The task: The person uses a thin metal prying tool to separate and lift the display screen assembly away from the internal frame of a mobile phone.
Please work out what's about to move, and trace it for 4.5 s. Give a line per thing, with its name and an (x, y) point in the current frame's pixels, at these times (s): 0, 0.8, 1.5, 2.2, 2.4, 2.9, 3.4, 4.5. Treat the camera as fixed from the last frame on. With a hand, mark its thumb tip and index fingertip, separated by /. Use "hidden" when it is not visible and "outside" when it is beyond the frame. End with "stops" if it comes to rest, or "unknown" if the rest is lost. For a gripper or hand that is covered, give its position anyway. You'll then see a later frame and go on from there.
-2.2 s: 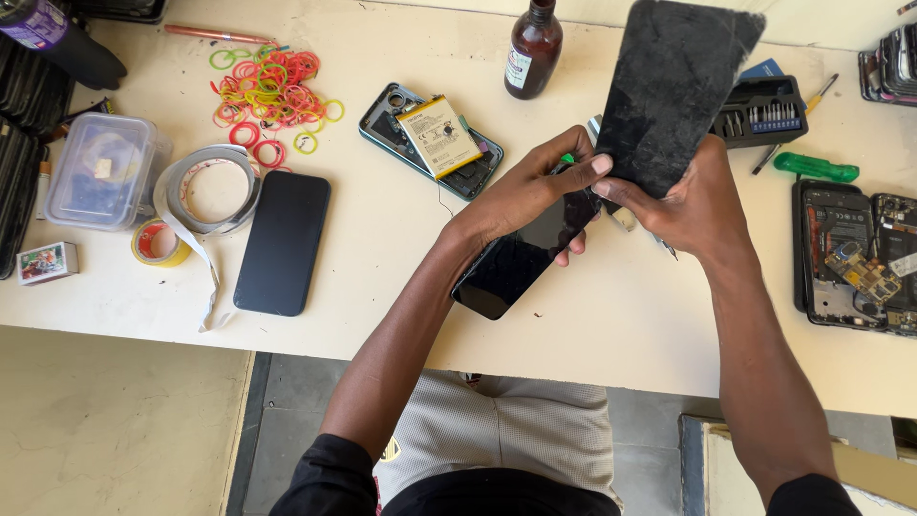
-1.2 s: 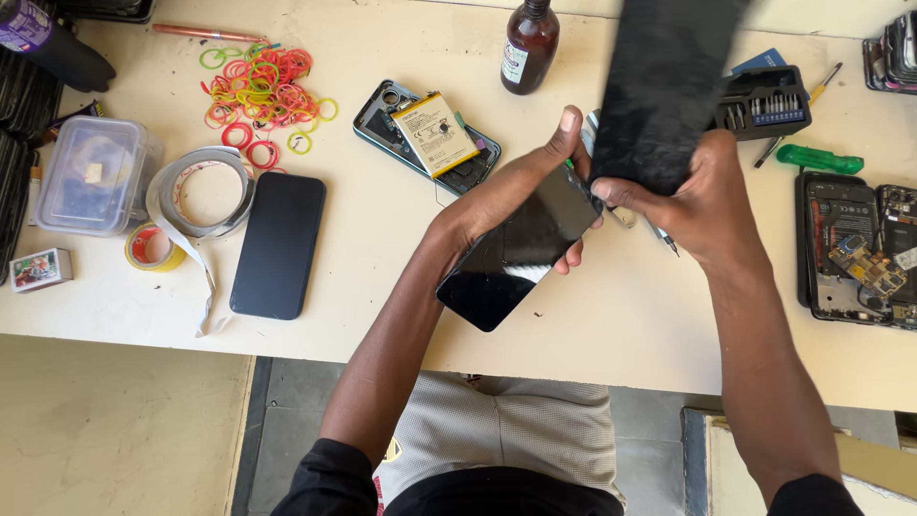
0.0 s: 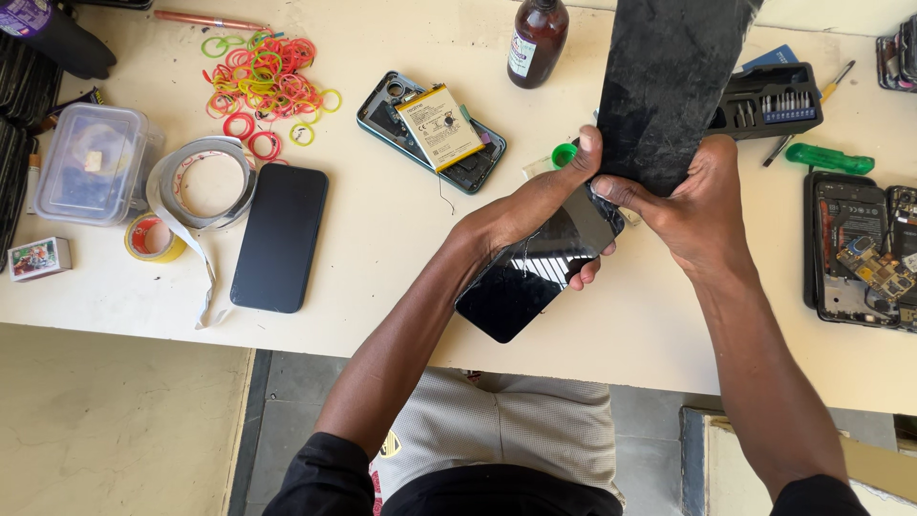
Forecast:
black phone with cracked screen: (539, 264) (533, 246) (497, 191) (563, 245) (568, 248) (571, 246) (571, 243) (560, 239)
thin dark metal prying sheet: (671, 86) (580, 51) (393, 21) (522, 90) (514, 82) (515, 81) (513, 77) (502, 95)
green bottle cap: (565, 155) (567, 157) (568, 158) (597, 132) (577, 143) (571, 143) (634, 95) hidden
left hand: (584, 145)/(597, 239) (563, 92)/(626, 157) (411, 58)/(526, 89) (486, 117)/(606, 143) (489, 122)/(604, 138) (495, 121)/(600, 138) (484, 121)/(605, 140) (478, 128)/(594, 151)
right hand: (595, 186)/(610, 155) (686, 132)/(677, 85) (560, 182)/(574, 129) (589, 148)/(603, 104) (576, 162)/(583, 116) (572, 156)/(566, 112) (640, 105)/(666, 57) (595, 174)/(590, 137)

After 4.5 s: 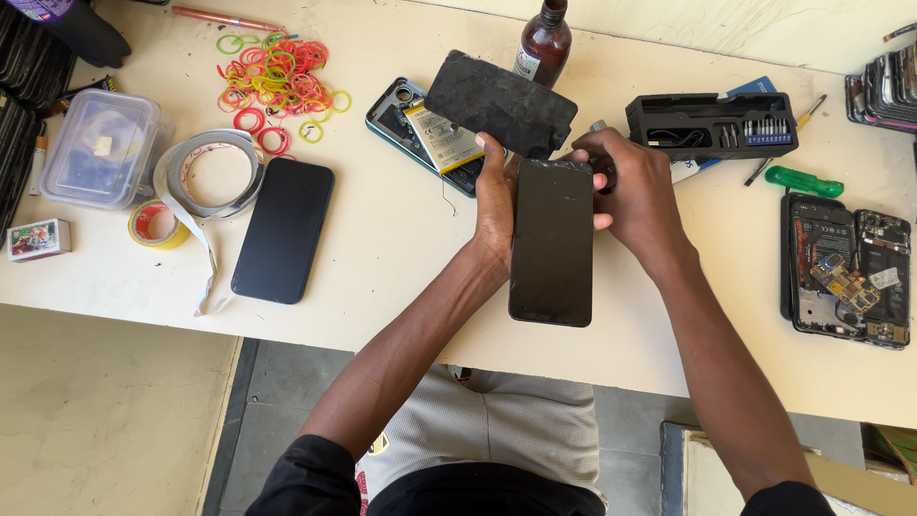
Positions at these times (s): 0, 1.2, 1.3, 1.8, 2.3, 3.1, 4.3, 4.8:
black phone with cracked screen: (552, 242) (553, 251) (552, 251) (551, 254) (556, 261) (541, 270) (526, 121) (530, 114)
thin dark metal prying sheet: (502, 105) (512, 114) (515, 112) (520, 104) (559, 87) (579, 95) (742, 90) (681, 107)
left hand: (478, 134)/(585, 160) (488, 135)/(590, 159) (492, 135)/(585, 159) (492, 129)/(580, 149) (519, 127)/(615, 168) (567, 153)/(610, 204) (476, 96)/(561, 88) (451, 63)/(564, 38)
right hand: (585, 183)/(581, 148) (603, 175)/(545, 164) (605, 176)/(549, 163) (607, 145)/(582, 142) (578, 162)/(581, 144) (595, 195)/(592, 176) (640, 158)/(637, 159) (607, 182)/(619, 192)

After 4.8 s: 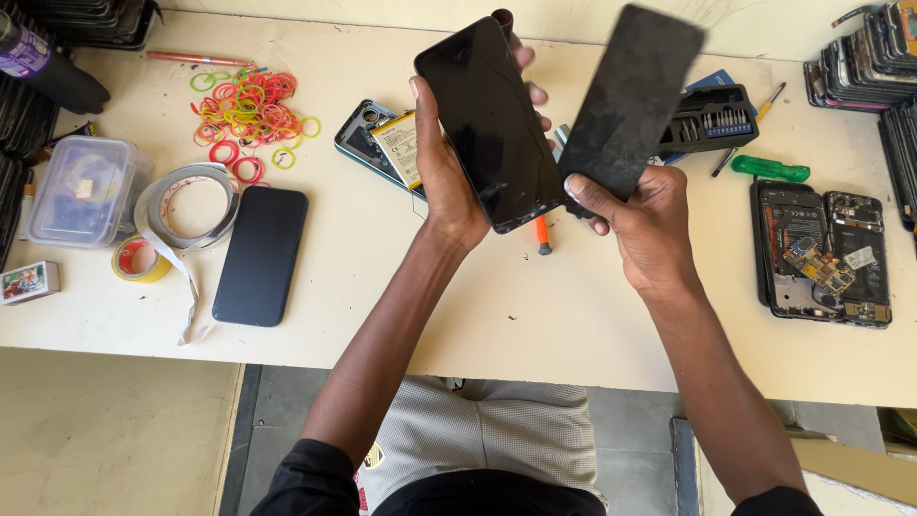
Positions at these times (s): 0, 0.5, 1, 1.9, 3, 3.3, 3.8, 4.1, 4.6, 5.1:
black phone with cracked screen: (489, 125) (517, 157) (521, 168) (508, 174) (484, 194) (489, 200) (492, 201) (492, 201) (487, 196) (488, 194)
thin dark metal prying sheet: (633, 107) (625, 116) (631, 115) (578, 90) (496, 92) (503, 95) stops
green bottle cap: hidden hidden hidden hidden (542, 152) (520, 157) (513, 157) (511, 159) (588, 151) (576, 222)
left hand: (407, 83)/(514, 51) (461, 89)/(541, 90) (472, 92)/(540, 71) (435, 110)/(501, 82) (399, 172)/(469, 151) (404, 173)/(476, 155) (408, 172)/(476, 157) (410, 173)/(475, 160) (405, 172)/(482, 151) (404, 168)/(487, 149)
right hand: (572, 185)/(583, 194) (566, 184)/(577, 196) (572, 182)/(582, 191) (600, 151)/(585, 166) (540, 170)/(552, 123) (527, 173)/(524, 134) (526, 178)/(512, 136) (526, 178)/(510, 138) (591, 171)/(599, 132) (578, 238)/(578, 208)

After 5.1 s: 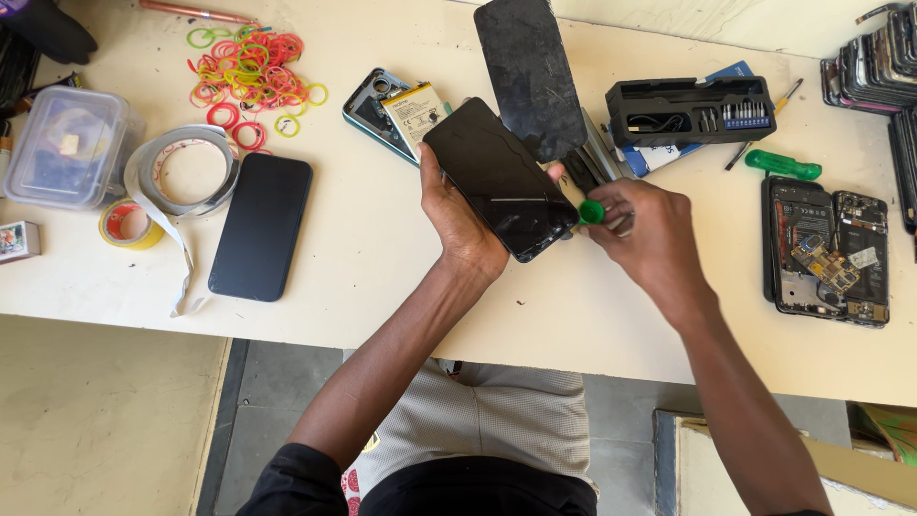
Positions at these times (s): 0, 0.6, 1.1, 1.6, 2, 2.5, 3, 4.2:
black phone with cracked screen: (500, 179) (524, 199) (522, 209) (529, 213) (537, 216) (538, 222) (487, 180) (451, 155)
thin dark metal prying sheet: (529, 77) (583, 102) (587, 130) (598, 118) (614, 103) (614, 112) (565, 144) (562, 162)
left hand: (415, 147)/(501, 133) (448, 144)/(506, 109) (459, 138)/(525, 125) (465, 134)/(536, 128) (481, 137)/(550, 131) (471, 138)/(531, 139) (404, 103)/(486, 75) (343, 117)/(413, 60)
right hand: (587, 230)/(589, 199) (566, 161)/(573, 167) (560, 177)/(573, 182) (566, 171)/(575, 174) (575, 155)/(581, 161) (570, 168)/(581, 171) (544, 199)/(563, 203) (526, 226)/(530, 208)

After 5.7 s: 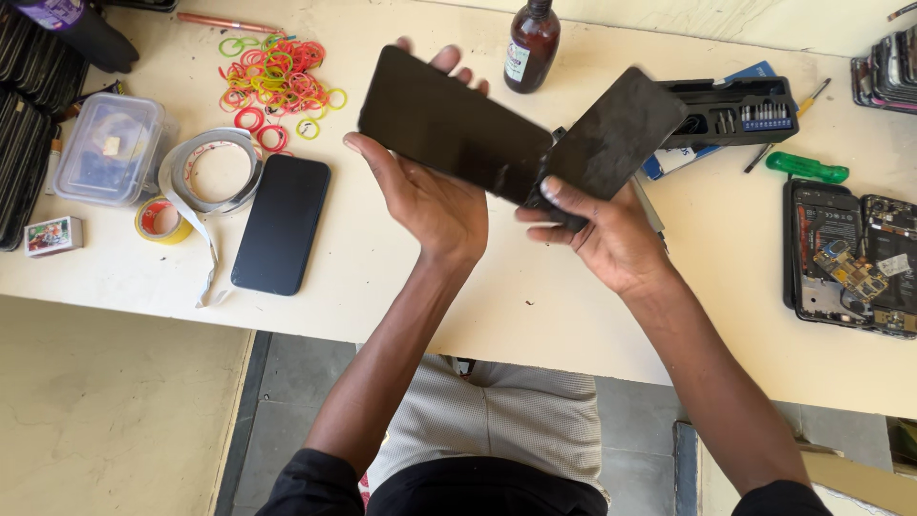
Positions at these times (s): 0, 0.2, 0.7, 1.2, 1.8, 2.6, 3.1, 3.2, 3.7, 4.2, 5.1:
black phone with cracked screen: (456, 126) (518, 137) (511, 223) (515, 239) (522, 251) (523, 255) (522, 256) (522, 256) (519, 247) (508, 227) (506, 256)
thin dark metal prying sheet: (609, 143) (651, 73) (521, 66) (521, 85) (515, 107) (513, 112) (514, 111) (514, 111) (515, 108) (481, 80) (541, 97)
green bottle cap: (591, 202) (591, 202) (591, 202) (596, 198) (587, 154) (568, 160) (567, 162) (566, 162) (614, 127) (558, 148) hidden
left hand: (336, 142)/(405, 59) (375, 102)/(499, 69) (495, 94)/(582, 139) (480, 109)/(572, 149) (497, 136)/(559, 174) (499, 139)/(562, 171) (500, 139)/(562, 168) (500, 139)/(563, 169) (494, 132)/(569, 174) (462, 115)/(549, 144) (499, 131)/(564, 175)
right hand: (553, 184)/(549, 163) (612, 135)/(606, 129) (613, 148)/(619, 112) (596, 223)/(585, 185) (581, 174)/(590, 116) (573, 175)/(560, 119) (569, 179)/(555, 130) (571, 180)/(557, 131) (609, 147)/(624, 102) (557, 166)/(562, 130) (570, 183)/(575, 179)

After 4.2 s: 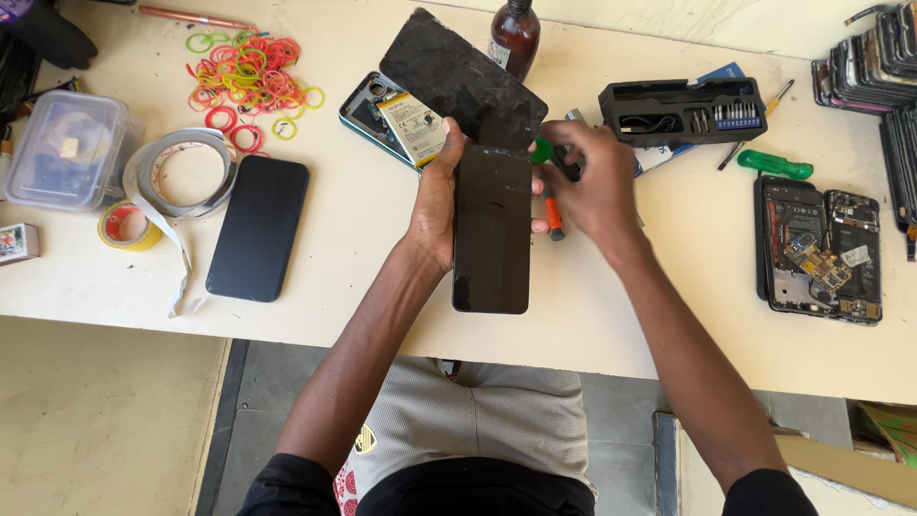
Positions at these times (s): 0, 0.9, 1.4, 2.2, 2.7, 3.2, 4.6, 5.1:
black phone with cracked screen: (493, 229) (492, 259) (495, 252) (500, 237) (517, 207) (512, 197) (478, 190) (450, 148)
thin dark metal prying sheet: (463, 82) (523, 99) (534, 94) (580, 86) (650, 78) (639, 92) (594, 149) (553, 169)
green bottle cap: (540, 149) hidden hidden hidden hidden hidden (515, 148) (515, 148)
left hand: (444, 116)/(532, 146) (483, 133)/(547, 176) (473, 124)/(539, 172) (450, 123)/(535, 152) (512, 90)/(561, 121) (495, 77)/(560, 119) (437, 60)/(517, 101) (362, 24)/(464, 49)
right hand: (540, 167)/(544, 131) (554, 184)/(558, 180) (551, 179)/(546, 169) (549, 174)/(553, 172) (570, 159)/(578, 161) (557, 179)/(564, 168) (530, 243)/(524, 170) (530, 260)/(530, 218)

